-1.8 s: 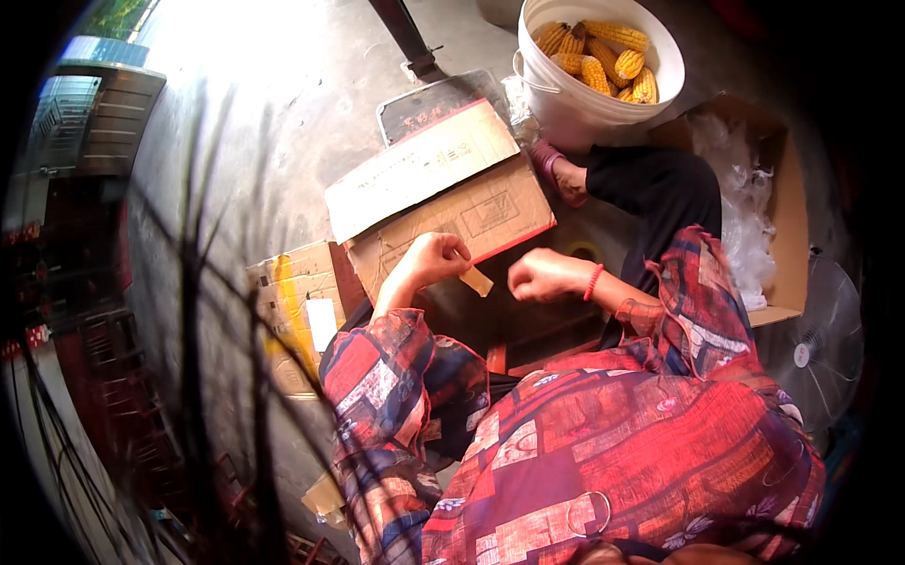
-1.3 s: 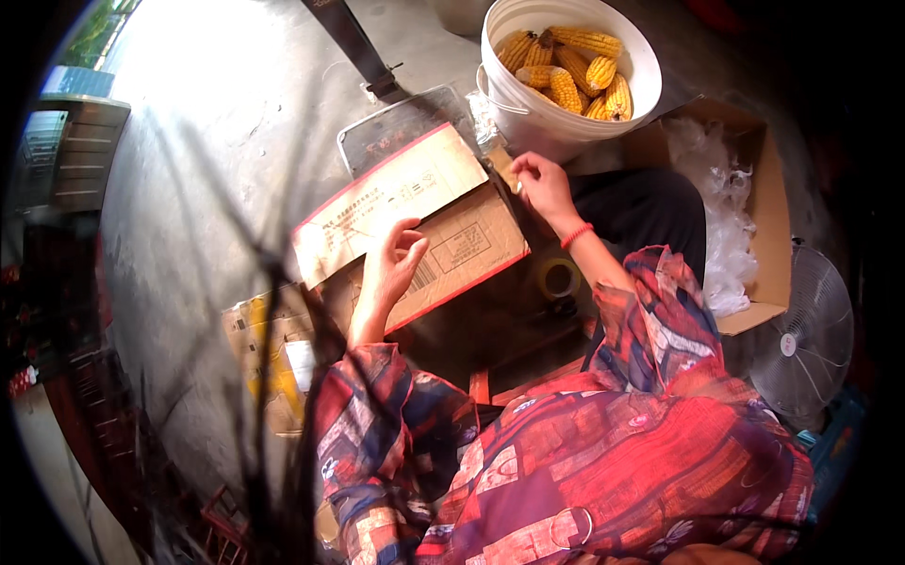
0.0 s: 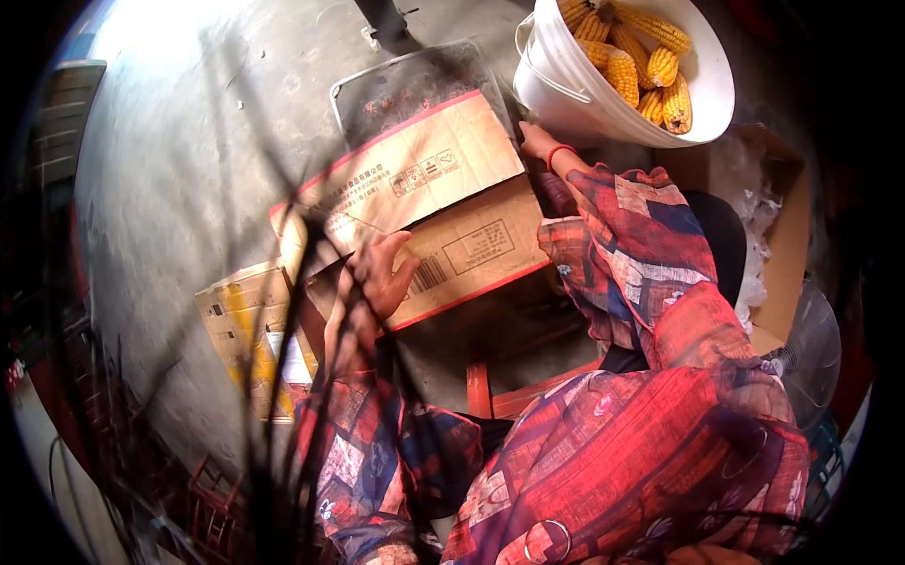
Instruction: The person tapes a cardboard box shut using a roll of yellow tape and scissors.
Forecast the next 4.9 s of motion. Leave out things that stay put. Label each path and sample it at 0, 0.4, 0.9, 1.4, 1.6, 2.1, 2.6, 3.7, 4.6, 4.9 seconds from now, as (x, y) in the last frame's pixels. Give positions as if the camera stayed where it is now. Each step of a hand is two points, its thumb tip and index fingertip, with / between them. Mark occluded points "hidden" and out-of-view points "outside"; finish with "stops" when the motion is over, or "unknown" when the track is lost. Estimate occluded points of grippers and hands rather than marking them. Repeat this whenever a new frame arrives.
yellow tape roll: (566, 270) (566, 270) (552, 280) (529, 356) (469, 370) (404, 353) (342, 369) (342, 418) (351, 344) (345, 324)
left hand: (411, 261)/(403, 234) (414, 246)/(408, 220) (416, 247)/(406, 224) (422, 251)/(420, 228) (434, 261)/(445, 232) (434, 242)/(440, 229) (371, 273)/(381, 230) (371, 278)/(373, 257) (392, 253)/(385, 230) (416, 241)/(392, 220)
right hand: (522, 142)/(516, 130) (547, 186)/(547, 184) (564, 256)/(562, 249) (564, 247)/(546, 237) (529, 221)/(500, 204) (482, 204)/(454, 185) (418, 205)/(387, 185) (417, 269)/(357, 226) (424, 205)/(384, 163) (392, 210)/(382, 201)

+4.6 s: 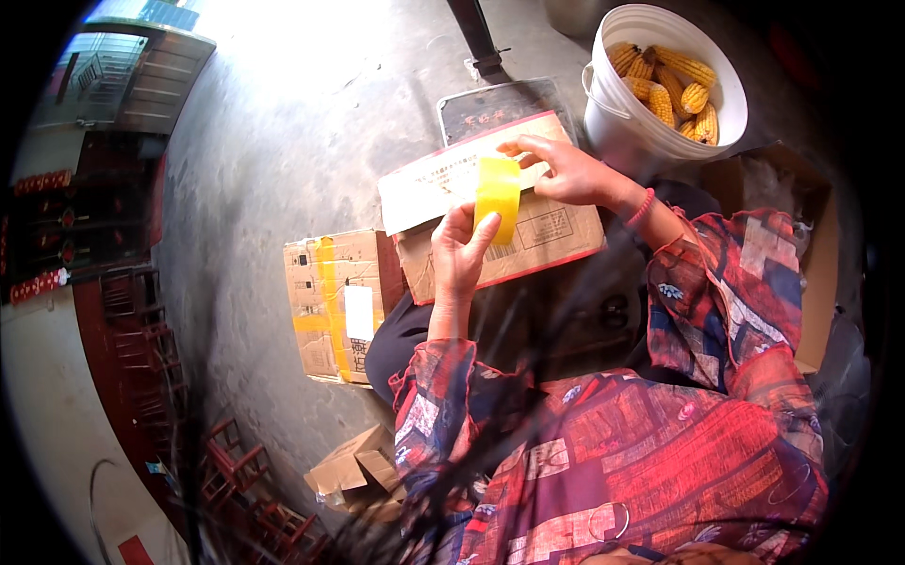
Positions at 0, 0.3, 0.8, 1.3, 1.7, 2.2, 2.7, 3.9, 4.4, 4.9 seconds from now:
yellow tape roll: (496, 198) (490, 184) (485, 182) (487, 180) (481, 184) (483, 180) (489, 183) (490, 189) (483, 188) (482, 190)
left hand: (495, 219)/(490, 202) (513, 218)/(495, 199) (508, 216)/(493, 209) (515, 212)/(496, 206) stops
right hand: (524, 186)/(496, 150) (503, 179)/(490, 182) (509, 188)/(485, 180) (513, 192)/(487, 177) (512, 191)/(482, 182) (513, 186)/(485, 177) (520, 183)/(493, 177) (511, 188)/(485, 179) (505, 196)/(481, 180) (509, 202)/(479, 179)

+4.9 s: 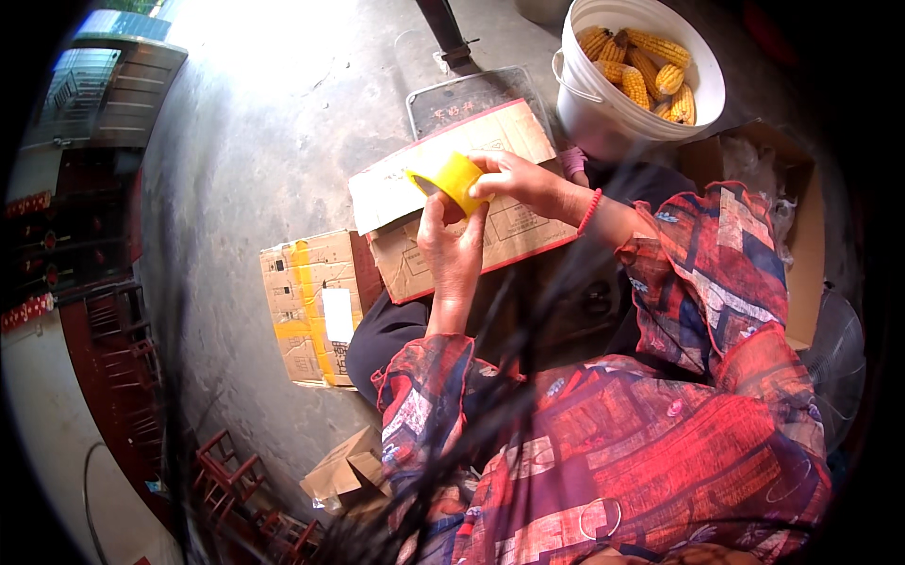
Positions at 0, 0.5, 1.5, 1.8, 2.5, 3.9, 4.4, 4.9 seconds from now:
right hand: (478, 192)/(447, 171) (479, 181)/(451, 170) (484, 183)/(452, 171) (479, 179)/(452, 169) (472, 164)/(457, 171) (483, 173)/(458, 173) (477, 177)/(454, 174) (478, 183)/(452, 174)

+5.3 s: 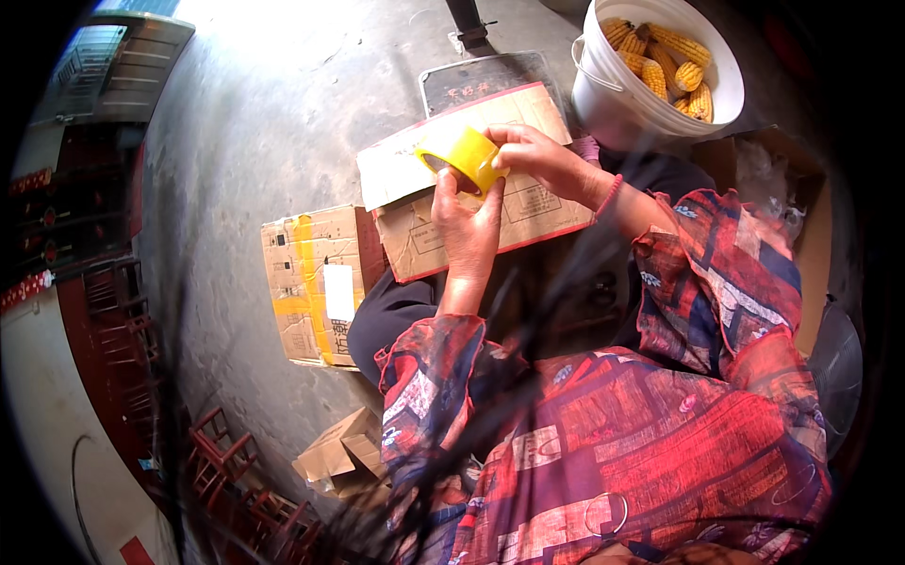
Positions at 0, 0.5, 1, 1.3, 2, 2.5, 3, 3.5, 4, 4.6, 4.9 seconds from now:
yellow tape roll: (464, 160) (469, 158) (475, 166) (482, 172) (485, 174) (482, 188) (494, 194) (489, 189) (504, 190) (508, 181) (526, 168)
left hand: (499, 180)/(474, 176) (497, 176)/(471, 166) (492, 179)/(473, 163) (502, 179)/(484, 163) (501, 178)/(484, 161) (486, 177)/(480, 163) (494, 176)/(495, 169) (498, 186)/(485, 166) (508, 193)/(494, 163) (469, 189)/(468, 166) (449, 218)/(439, 184)
right hand: (499, 160)/(471, 150) (496, 158)/(474, 142) (495, 159)/(493, 149) (499, 156)/(501, 147) (497, 157)/(502, 149) (493, 152)/(488, 140) (500, 161)/(505, 155) (496, 158)/(499, 156) (501, 141)/(504, 137) (506, 162)/(510, 155) (526, 147)/(532, 141)

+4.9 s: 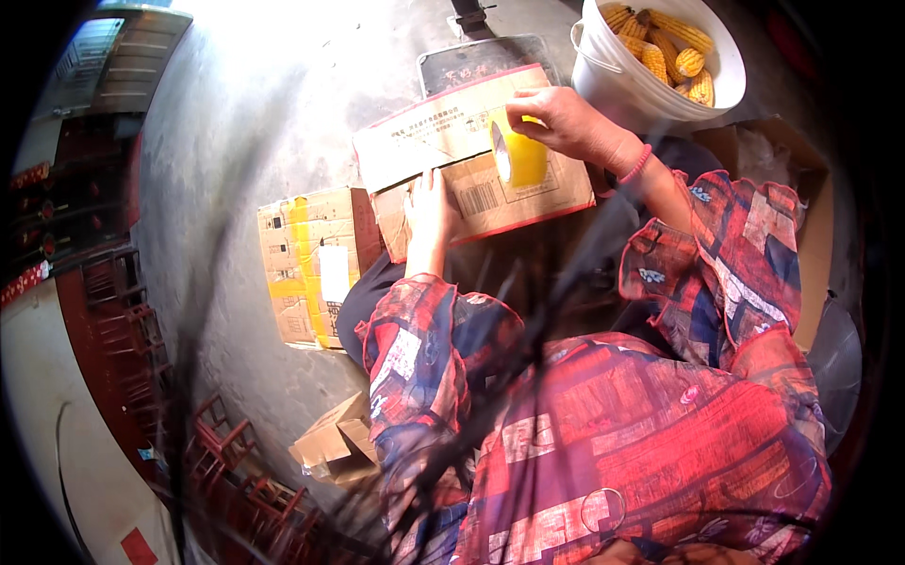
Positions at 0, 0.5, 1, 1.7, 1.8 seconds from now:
yellow tape roll: (518, 147) (532, 132) (550, 101) (565, 105) (561, 106)
left hand: (442, 200)/(433, 166) (437, 205)/(426, 175) (441, 202)/(422, 170) (463, 168)/(468, 154) (463, 166)/(470, 151)
right hand: (518, 125)/(524, 120) (537, 108)/(544, 101) (559, 78)/(559, 73) (571, 80)/(573, 76) (570, 80)/(572, 77)

